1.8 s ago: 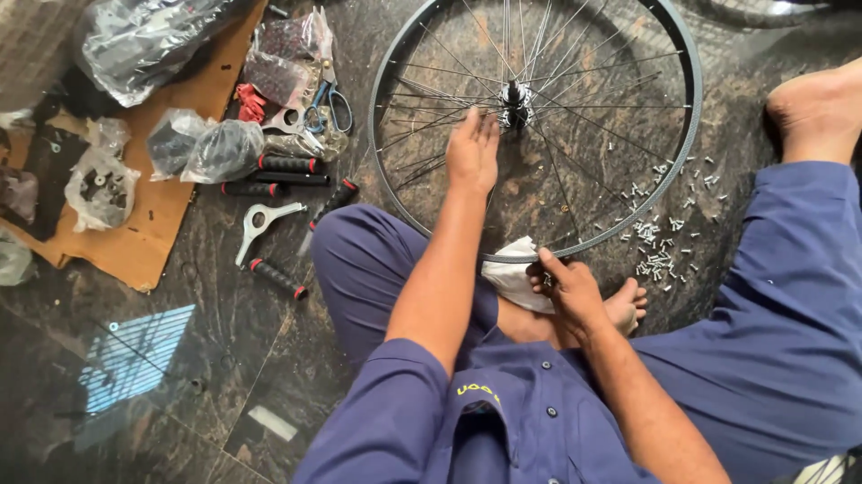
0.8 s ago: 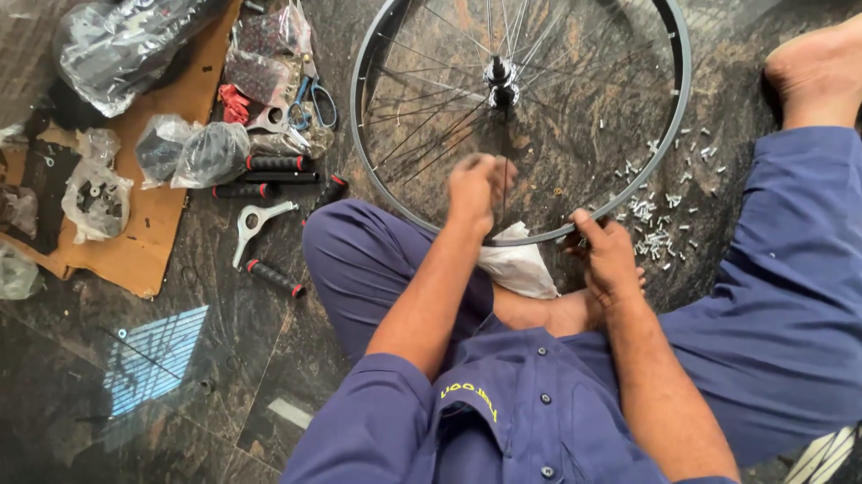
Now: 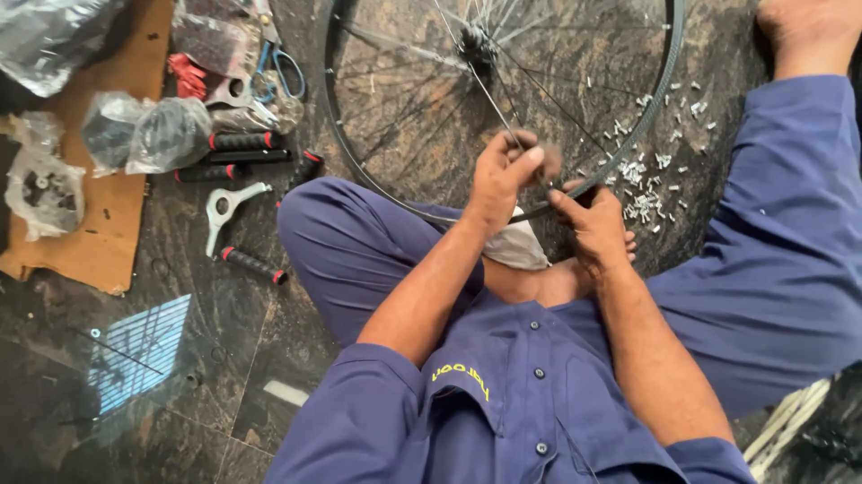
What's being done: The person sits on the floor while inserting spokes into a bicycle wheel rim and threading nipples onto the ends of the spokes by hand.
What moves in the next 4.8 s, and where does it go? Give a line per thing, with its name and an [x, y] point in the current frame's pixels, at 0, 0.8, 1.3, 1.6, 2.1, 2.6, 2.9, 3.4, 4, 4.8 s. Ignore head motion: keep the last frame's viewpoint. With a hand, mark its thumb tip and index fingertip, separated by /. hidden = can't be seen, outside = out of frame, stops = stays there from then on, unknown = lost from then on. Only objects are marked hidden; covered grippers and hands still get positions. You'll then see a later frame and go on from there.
black spoked bicycle wheel: [496, 54] [460, 73] [469, 76] [467, 80] [465, 79] [466, 79] [465, 75] [463, 64] stops
left hand: [537, 154]/[533, 143] [559, 154]/[560, 161] [565, 155]/[565, 162] [565, 156]/[564, 162] [565, 157]/[569, 164] [566, 155]/[570, 163] [558, 171]/[552, 167] [563, 162]/[572, 148] stops
right hand: [554, 194]/[563, 186] [603, 187]/[602, 188] [594, 189]/[599, 184] [605, 184]/[599, 185] [590, 189]/[596, 181] [585, 181]/[590, 176] [586, 180]/[599, 175] [574, 185]/[582, 176] [588, 183]/[588, 176] [569, 188]/[570, 186]

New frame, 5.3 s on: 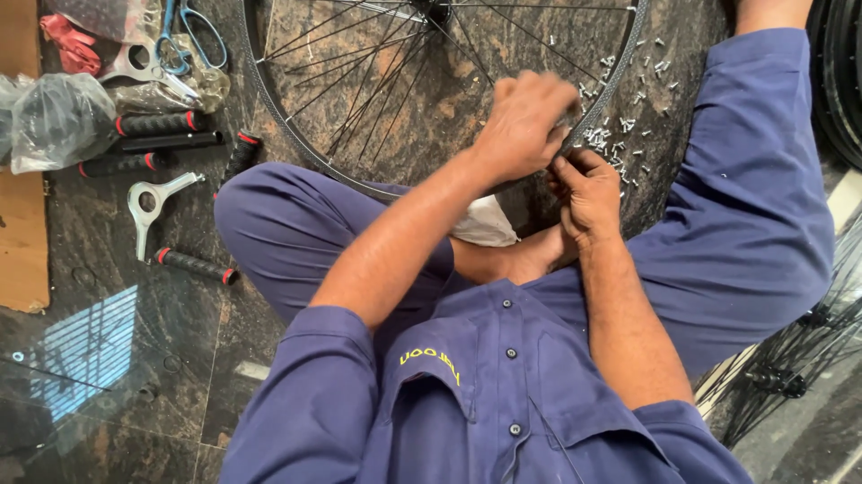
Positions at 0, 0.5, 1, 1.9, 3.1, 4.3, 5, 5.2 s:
black spoked bicycle wheel: [440, 16] [428, 34] [413, 38] [416, 42] [423, 27] [427, 29] [433, 9] [441, 6]
left hand: [563, 118]/[567, 102] [506, 161]/[498, 150] [517, 139]/[510, 127] [522, 140]/[513, 126] [537, 134]/[520, 118] [540, 134]/[525, 116] [539, 133]/[525, 115] [552, 131]/[534, 111]
right hand: [557, 159]/[557, 159] [562, 147]/[562, 145] [537, 160]/[543, 153] [537, 160]/[548, 157] [534, 165]/[546, 154] [536, 166]/[547, 153] [540, 165]/[551, 150] [557, 156]/[566, 144]

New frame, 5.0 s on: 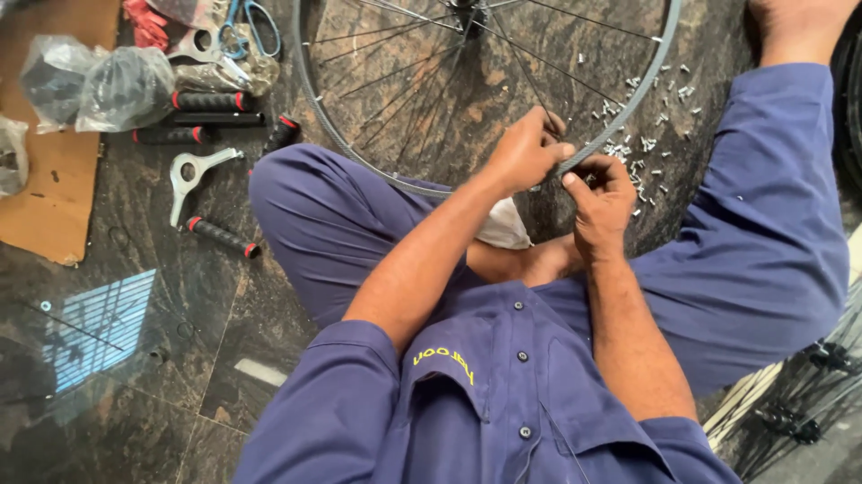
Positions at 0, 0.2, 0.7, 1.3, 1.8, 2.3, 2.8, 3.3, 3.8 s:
black spoked bicycle wheel: [482, 21] [490, 19] [460, 39] [471, 60] [469, 105] [472, 112] [479, 112] [473, 86] [503, 5]
left hand: [570, 146]/[558, 129] [583, 143]/[567, 124] outside outside outside outside outside outside [467, 104]/[443, 76]
right hand: [568, 176]/[580, 163] [586, 169]/[595, 158] [574, 169]/[583, 162] [583, 181]/[591, 176] [577, 181]/[585, 174] [581, 173]/[588, 170] [574, 192]/[581, 185] [578, 165]/[586, 160] [549, 108]/[541, 110]

